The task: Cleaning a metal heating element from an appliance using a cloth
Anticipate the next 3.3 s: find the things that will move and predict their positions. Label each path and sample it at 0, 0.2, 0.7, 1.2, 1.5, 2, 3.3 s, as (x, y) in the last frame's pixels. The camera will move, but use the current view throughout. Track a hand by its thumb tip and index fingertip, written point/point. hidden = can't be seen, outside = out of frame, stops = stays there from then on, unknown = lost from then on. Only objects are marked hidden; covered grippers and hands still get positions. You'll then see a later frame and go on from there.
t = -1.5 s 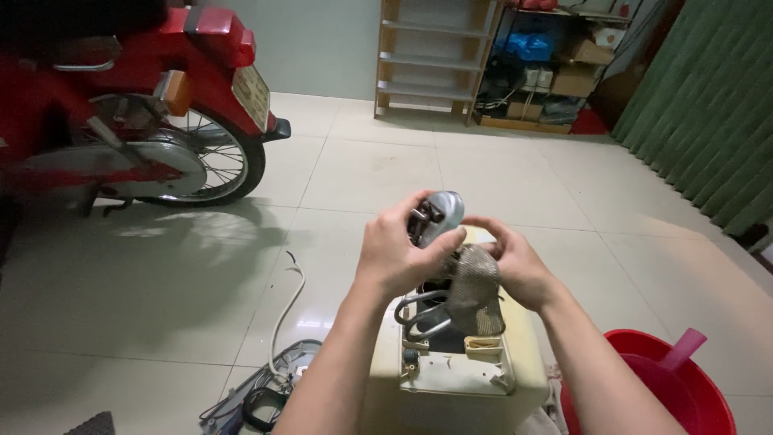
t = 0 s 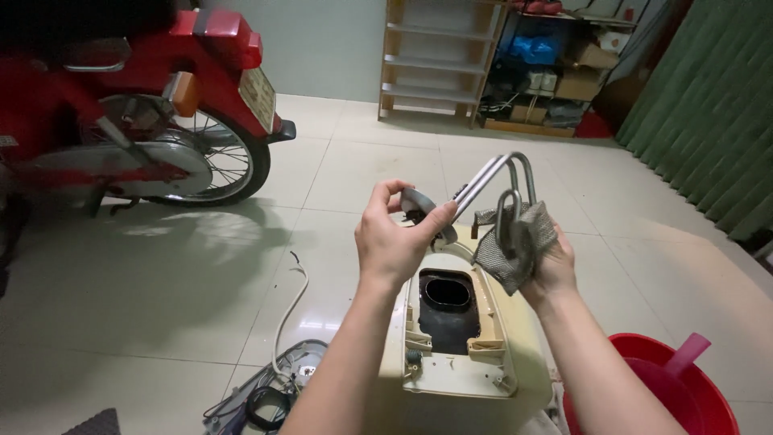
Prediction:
metal heating element: (486, 199) (493, 206) (520, 219) (498, 203) (478, 197) (477, 253) (492, 237)
gray mesh cloth: (516, 247) (519, 247) (544, 240) (532, 244) (515, 240) (515, 232) (519, 249)
left hand: (452, 209)/(412, 189) (480, 223)/(433, 209) (530, 254)/(472, 241) (471, 217)/(431, 193) (423, 201)/(391, 171) (456, 234)/(438, 193) (500, 267)/(465, 185)
right hand: (547, 217)/(541, 221) (543, 217)/(533, 220) (564, 224)/(545, 224) (541, 214)/(546, 215) (519, 207)/(536, 195) (514, 213)/(514, 195) (522, 242)/(516, 230)

